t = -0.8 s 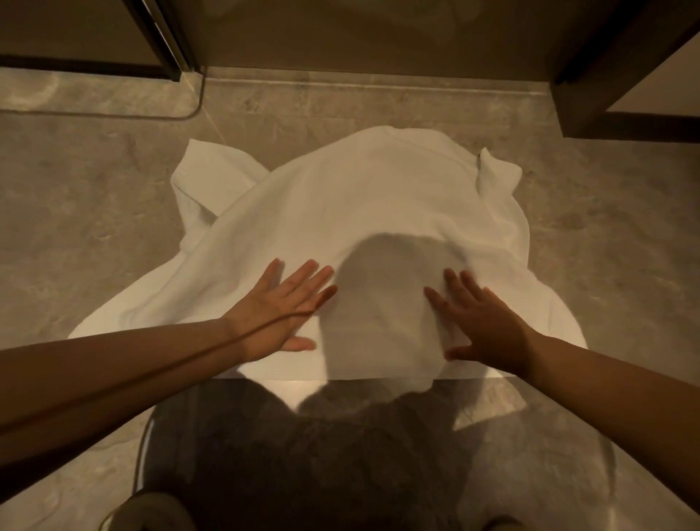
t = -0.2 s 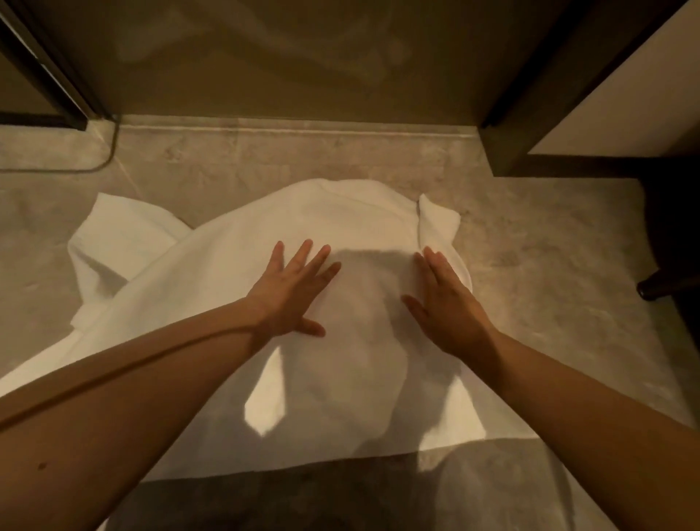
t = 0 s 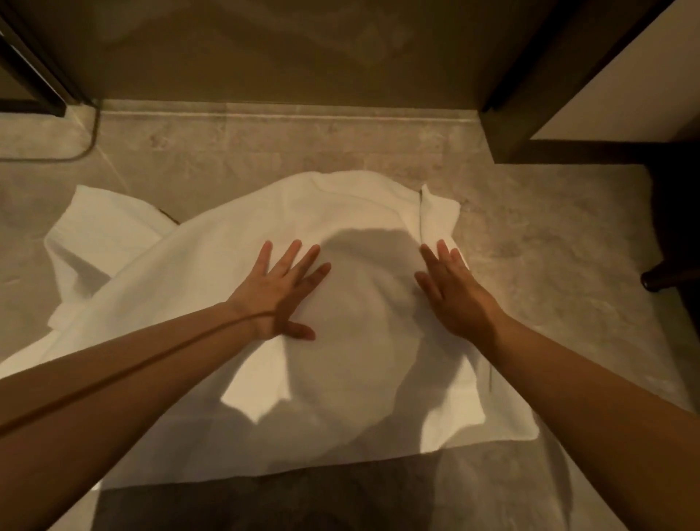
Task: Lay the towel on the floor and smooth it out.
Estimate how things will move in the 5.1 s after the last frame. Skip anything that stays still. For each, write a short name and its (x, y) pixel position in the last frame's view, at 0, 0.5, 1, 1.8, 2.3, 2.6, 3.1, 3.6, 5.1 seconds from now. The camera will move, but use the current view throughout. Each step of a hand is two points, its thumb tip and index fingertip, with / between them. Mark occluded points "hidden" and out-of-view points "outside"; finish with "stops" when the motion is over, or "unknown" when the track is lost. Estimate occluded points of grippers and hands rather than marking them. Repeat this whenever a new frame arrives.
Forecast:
white towel: (273, 317) (274, 338) (278, 351) (286, 347) (282, 345) (284, 343) (289, 346) (300, 331) (288, 323)
left hand: (318, 330)/(326, 257) (312, 370)/(327, 292) (323, 391)/(338, 315) (229, 269)/(218, 222) (162, 270)/(163, 238) (161, 269)/(148, 229) (219, 317)/(221, 267) (246, 349)/(234, 270) (206, 288)/(193, 238)
right hand: (417, 274)/(425, 244) (461, 276)/(480, 248) (421, 309)/(441, 264) (289, 284)/(295, 228) (283, 315)/(295, 254) (292, 327)/(304, 265) (320, 324)/(347, 270) (341, 319)/(365, 266) (228, 265)/(240, 220)

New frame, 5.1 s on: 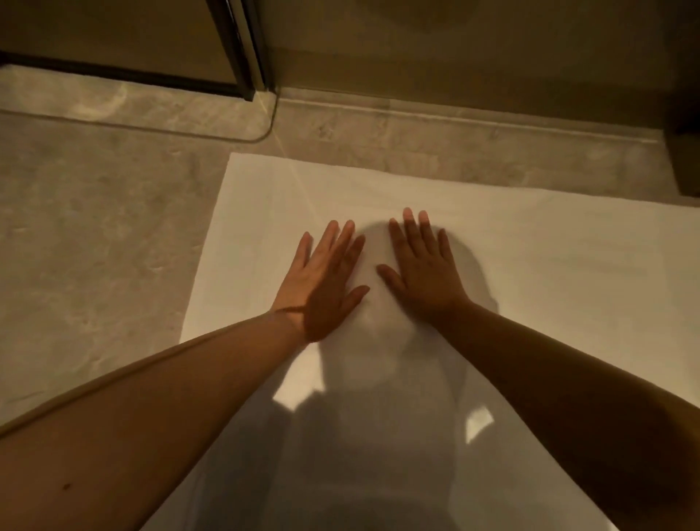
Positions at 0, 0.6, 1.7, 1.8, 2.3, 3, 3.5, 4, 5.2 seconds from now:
white towel: (437, 334) (429, 334) (457, 360) (458, 363) (454, 358) (467, 343) (468, 338) (467, 340) (462, 340)
left hand: (365, 283)/(359, 232) (519, 348)/(517, 295) (397, 375)/(372, 310) (381, 382)/(353, 318) (378, 383)/(348, 316) (391, 370)/(358, 303) (392, 363)/(362, 299) (392, 377)/(365, 311) (406, 376)/(389, 308)
right hand: (380, 264)/(396, 220) (642, 301)/(670, 276) (550, 406)/(595, 353) (550, 406)/(589, 353) (548, 406)/(586, 352) (562, 390)/(593, 335) (562, 382)/(593, 329) (554, 388)/(594, 337) (537, 379)/(576, 327)

